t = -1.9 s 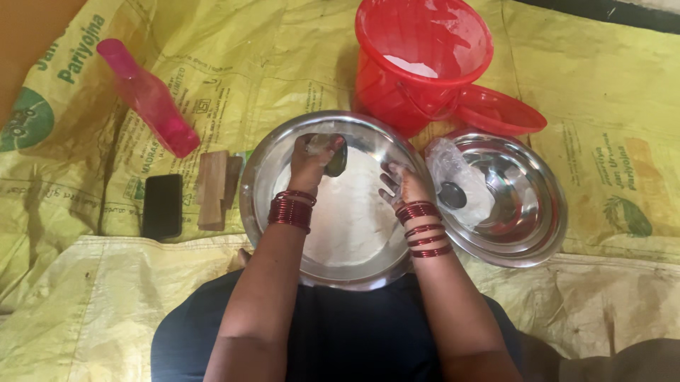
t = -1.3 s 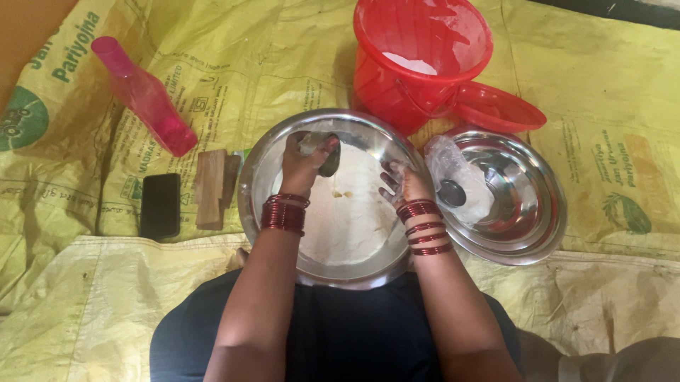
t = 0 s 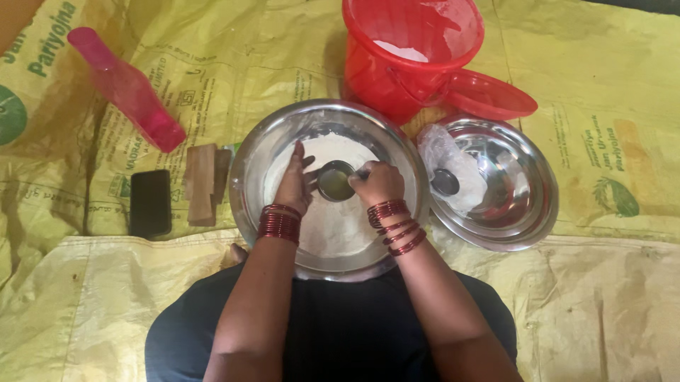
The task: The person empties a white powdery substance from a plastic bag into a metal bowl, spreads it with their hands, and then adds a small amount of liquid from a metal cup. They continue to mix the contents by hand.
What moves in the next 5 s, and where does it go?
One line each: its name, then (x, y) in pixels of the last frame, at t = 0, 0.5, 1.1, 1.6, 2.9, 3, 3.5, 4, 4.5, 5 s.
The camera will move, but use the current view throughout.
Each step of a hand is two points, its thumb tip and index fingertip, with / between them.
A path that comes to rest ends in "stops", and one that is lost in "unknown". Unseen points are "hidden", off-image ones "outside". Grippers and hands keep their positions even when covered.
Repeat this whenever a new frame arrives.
small metal cup: (336, 181) (409, 151) (460, 165) (388, 176) (352, 185) (351, 185) (423, 157) (502, 205) (492, 204) (494, 204)
left hand: (296, 146)/(313, 156) (280, 142)/(296, 143) (287, 146)/(301, 146) (320, 169)/(324, 168) (339, 181)/(324, 168) (338, 180)/(323, 167) (331, 179)/(314, 163) (321, 171)/(311, 165) (301, 159)/(316, 160) (295, 149)/(320, 157)
right hand: (352, 177)/(360, 175) (426, 153)/(432, 154) (480, 167)/(482, 174) (407, 173)/(414, 171) (370, 181)/(375, 178) (369, 182)/(375, 179) (441, 160)/(448, 161) (507, 207)/(522, 206) (504, 199)/(525, 190) (456, 148)/(467, 132)

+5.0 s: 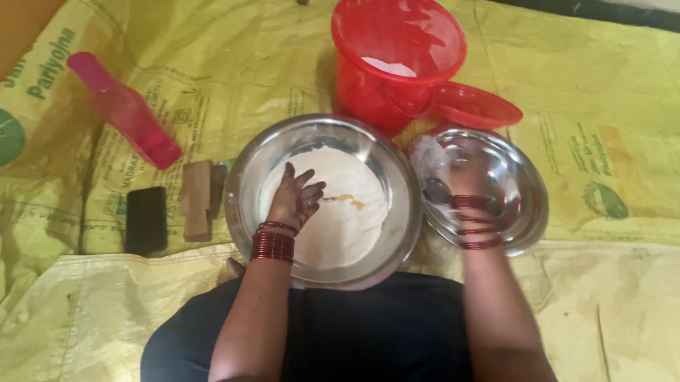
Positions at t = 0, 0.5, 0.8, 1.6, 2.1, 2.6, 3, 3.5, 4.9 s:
left hand: (287, 165)/(312, 173) (269, 151)/(309, 150) (274, 147)/(301, 142) (293, 151)/(290, 149) (272, 156)/(289, 154) (275, 160)/(312, 165) (305, 180)/(277, 168) (289, 179)/(265, 169) (285, 180)/(270, 172)
right hand: (443, 160)/(454, 144) (323, 183)/(333, 157) (329, 180)/(329, 148) (326, 168)/(337, 170) (332, 177)/(341, 146) (326, 193)/(331, 192) (372, 191)/(375, 178) (411, 238)/(412, 230) (396, 232)/(394, 221)

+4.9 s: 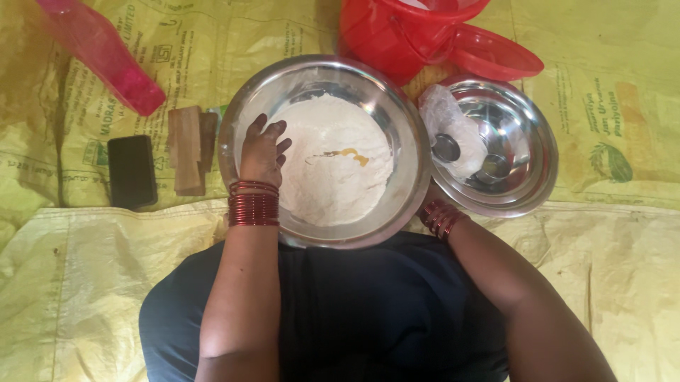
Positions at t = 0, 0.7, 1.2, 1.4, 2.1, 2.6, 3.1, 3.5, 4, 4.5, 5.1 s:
left hand: (282, 124)/(265, 116) (283, 125)/(265, 116) (282, 125)/(265, 116) (281, 124)/(265, 116) (272, 121)/(260, 114) (274, 124)/(262, 117) (276, 124)/(262, 116) (276, 125)/(263, 118) (279, 124)/(264, 118) (271, 126)/(259, 120) (267, 125)/(256, 119)
right hand: (396, 186)/(393, 175) (407, 197)/(409, 189) (421, 198)/(427, 192) (445, 184)/(446, 179) (331, 149)/(326, 149) (339, 137)/(336, 134) (348, 128)/(350, 124) (339, 139)/(344, 150) (347, 136)/(342, 142) (429, 139)/(436, 144) (409, 204)/(412, 195)

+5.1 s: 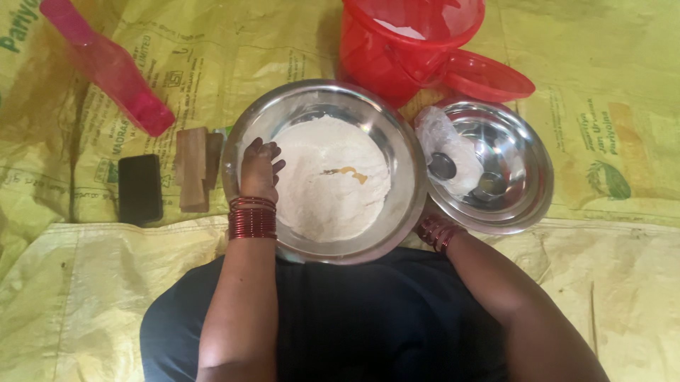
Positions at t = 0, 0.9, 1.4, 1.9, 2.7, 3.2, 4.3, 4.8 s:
left hand: (272, 146)/(262, 140) (273, 145)/(264, 138) (275, 137)/(260, 126) (268, 133)/(253, 119) (276, 138)/(259, 129) (282, 146)/(267, 135) (290, 150)/(274, 140) (290, 151)/(274, 141)
right hand: (411, 221)/(414, 212) (422, 221)/(425, 216) (393, 162)/(388, 155) (324, 173)/(319, 170) (381, 151)/(375, 147) (352, 165)/(348, 163) (354, 167)/(357, 165) (350, 168)/(350, 154)

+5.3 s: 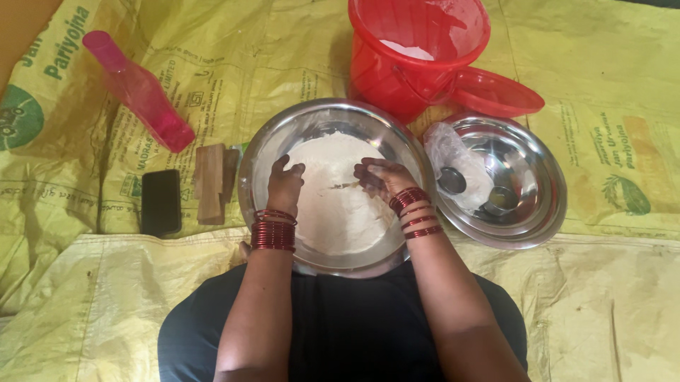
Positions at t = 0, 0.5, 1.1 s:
left hand: (303, 167)/(288, 157) (307, 164)/(304, 157) (295, 160)/(314, 160)

